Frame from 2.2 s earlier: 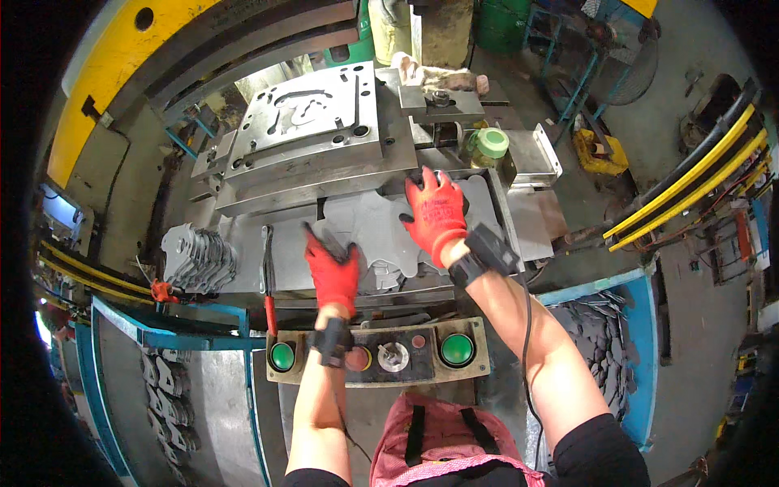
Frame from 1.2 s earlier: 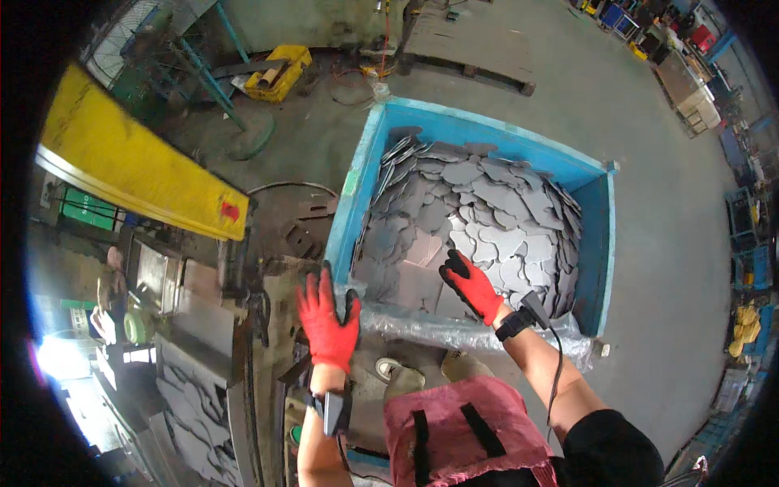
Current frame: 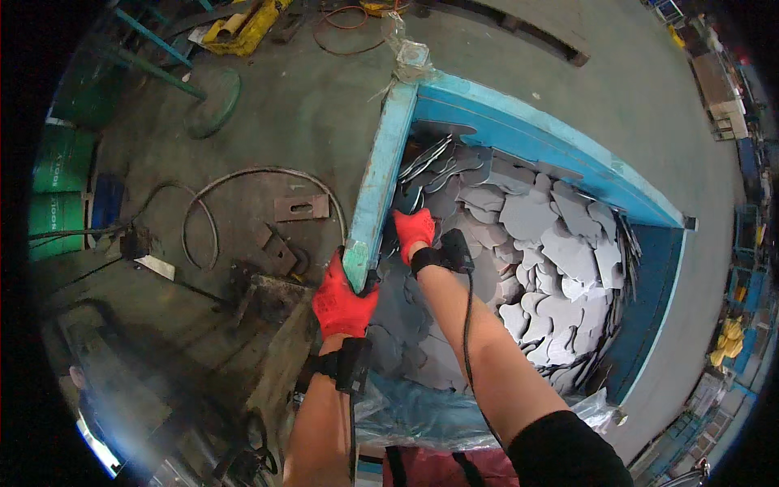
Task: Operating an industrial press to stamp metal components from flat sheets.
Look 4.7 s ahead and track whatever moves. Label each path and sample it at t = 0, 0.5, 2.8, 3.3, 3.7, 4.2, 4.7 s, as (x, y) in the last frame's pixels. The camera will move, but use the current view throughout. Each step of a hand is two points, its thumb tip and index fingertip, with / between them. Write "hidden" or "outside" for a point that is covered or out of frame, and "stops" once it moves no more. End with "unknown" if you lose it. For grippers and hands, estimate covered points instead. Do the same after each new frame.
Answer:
thick bunch of flat metal blanks: (411, 203) (439, 270) (345, 319) (395, 400) (329, 350) (342, 335) (339, 342)
small bunch of flat metal blanks: hidden hidden hidden hidden (532, 221) (507, 177) (485, 163)
left hand: (370, 283)/(338, 251) (369, 278)/(335, 244) (341, 338)/(328, 317) (370, 414)/(365, 387) (321, 366)/(305, 345) (337, 355)/(309, 336) (340, 364)/(307, 351)
right hand: (396, 212)/(418, 214) (461, 274)/(461, 265) (491, 295)/(486, 273) (426, 418)/(444, 382) (537, 256)/(515, 253) (516, 177)/(490, 181) (479, 173)/(494, 165)

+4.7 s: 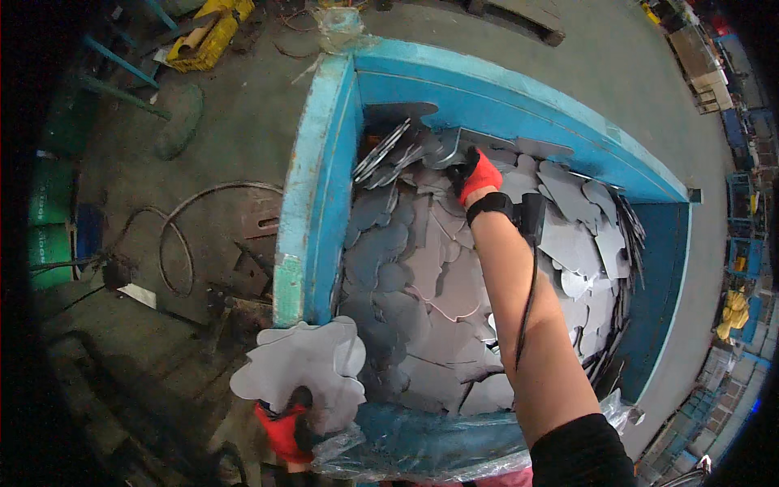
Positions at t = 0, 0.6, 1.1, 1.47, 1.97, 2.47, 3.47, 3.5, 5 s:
thick bunch of flat metal blanks: (302, 370) (306, 347) outside outside outside outside hidden hidden hidden
small bunch of flat metal blanks: (455, 149) (518, 287) outside hidden hidden hidden hidden hidden hidden
left hand: (304, 396)/(270, 381) (304, 374)/(282, 350) outside unknown
right hand: (450, 161)/(468, 151) (532, 285)/(529, 294) outside unknown

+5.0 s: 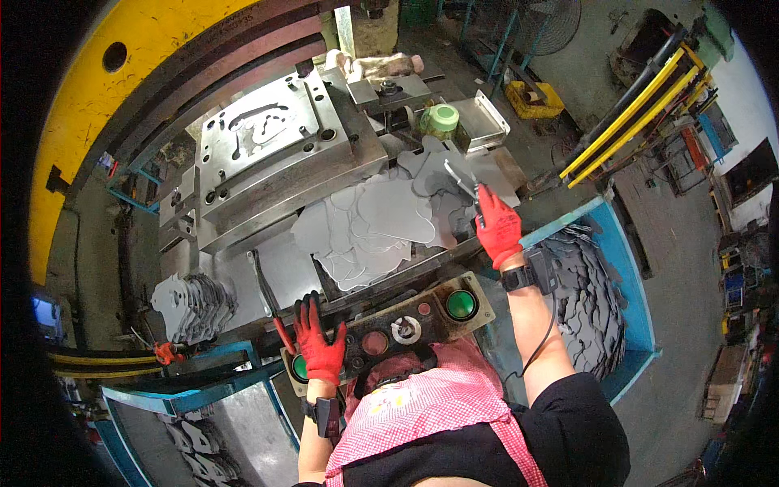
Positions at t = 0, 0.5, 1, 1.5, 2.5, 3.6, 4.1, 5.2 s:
flat gray metal blank: (460, 180) (411, 239) (332, 280) (344, 273) (257, 131) stops
left hand: (342, 327)/(314, 297) (385, 310)/(372, 267) (332, 316)/(333, 303) (344, 315)/(343, 311) (286, 386)/(280, 377) (317, 373)/(293, 357) (319, 370)/(289, 359) (302, 325)/(269, 323)
right hand: (477, 220)/(480, 187) (433, 260)/(430, 249) (372, 285)/(379, 246) (378, 248)/(368, 221) (279, 131)/(293, 115) (475, 300)/(476, 285) stops

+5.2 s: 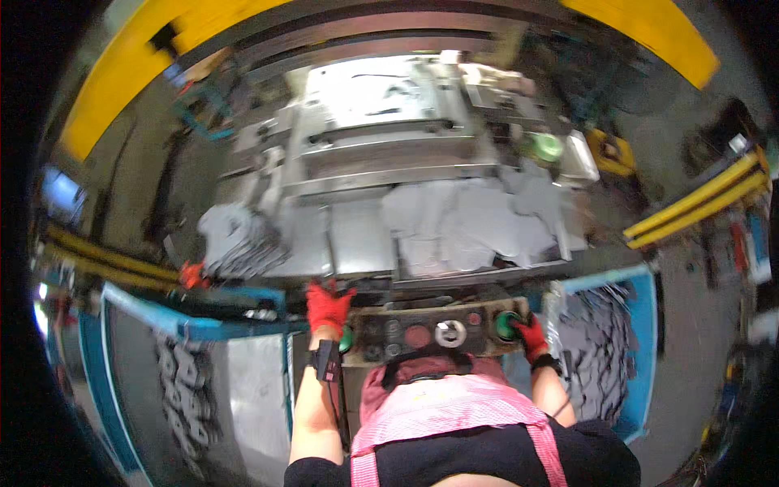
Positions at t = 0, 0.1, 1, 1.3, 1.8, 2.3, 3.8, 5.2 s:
red-handled metal tongs: (330, 256) (330, 253) (332, 262) (354, 131) (348, 119) (312, 278) (301, 334) (315, 325)
flat gray metal blank: (372, 95) (372, 95) (372, 95) (384, 95) (365, 77) (328, 234) (334, 236) (334, 236)
flat gray metal blank: hidden (531, 202) (538, 205) (541, 213) (529, 238) (532, 232) (379, 95) (379, 95)
left hand: (349, 294)/(314, 282) (346, 281)/(329, 279) (335, 295)/(346, 299) (354, 151)/(365, 164) (357, 139)/(363, 152) (327, 313)/(324, 310) (325, 344)/(323, 344) (338, 340)/(327, 334)
right hand: (513, 322)/(519, 310) (518, 320)/(526, 310) (554, 198)/(561, 184) (576, 206)/(574, 203) (559, 253)/(561, 246) (560, 250)/(564, 242) (480, 163)/(489, 136) (536, 312)/(538, 308)

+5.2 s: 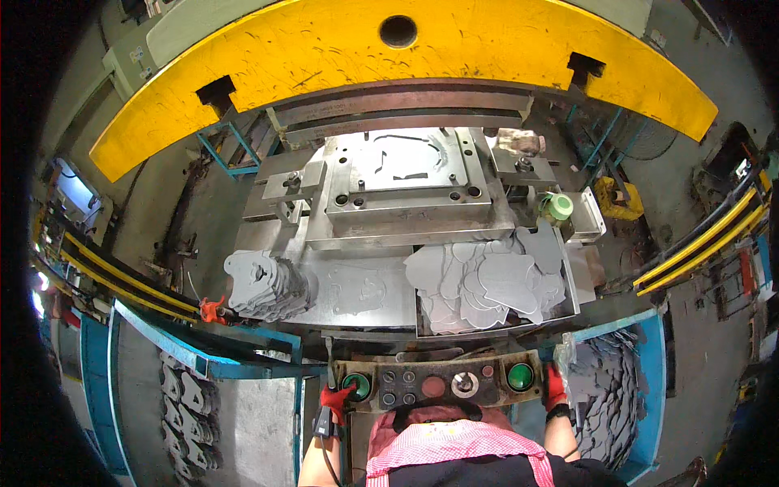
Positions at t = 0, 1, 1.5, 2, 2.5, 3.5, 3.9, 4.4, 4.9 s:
red-handled metal tongs: (331, 371) (328, 367) (313, 381) (337, 350) (388, 187) (342, 332) (345, 324) (360, 331) (349, 337)
flat gray metal blank: (407, 159) (407, 159) (407, 159) (407, 159) (409, 157) (353, 297) stops
flat gray metal blank: (509, 279) (509, 279) (509, 279) (509, 279) (509, 279) (495, 279) (506, 278) (511, 279) (482, 191)
left hand: (352, 387)/(341, 380) (348, 384)/(338, 379) (328, 392)/(328, 393) (356, 376)/(341, 363) (390, 196)/(391, 212) (345, 358)/(344, 358) (338, 346)/(351, 352) (359, 359)/(374, 373) (353, 367)/(368, 387)
right hand: (547, 362)/(549, 358) (519, 373)/(532, 357) (582, 311)/(603, 293) (505, 303)/(492, 249) (502, 293)/(488, 237) (512, 280)/(506, 237) (516, 262)/(531, 229) (516, 255)/(522, 239) (519, 176)/(515, 173)

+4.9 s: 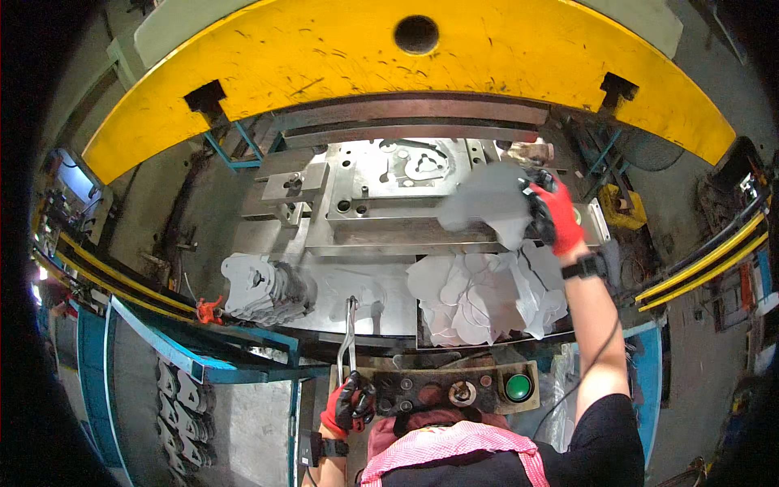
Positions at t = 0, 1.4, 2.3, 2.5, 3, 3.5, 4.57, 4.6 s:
red-handled metal tongs: (348, 346) (314, 379) (319, 375) (323, 374) (325, 369) (324, 369) (300, 388) (302, 388)
flat gray metal blank: (489, 202) (421, 163) (411, 162) stops
left hand: (351, 377)/(365, 397) (369, 416)/(383, 418) (334, 388)/(333, 387) (341, 389)/(333, 385) (348, 392)/(330, 382) (346, 389)/(333, 379) (323, 400)/(323, 402) (324, 401)/(323, 402)
right hand: (529, 189)/(525, 186) (444, 159)/(453, 159) (571, 361)/(580, 356) (533, 380)/(533, 372) (519, 386)/(530, 370) (516, 387)/(531, 371) (549, 265)/(564, 277) (550, 265)/(564, 276)

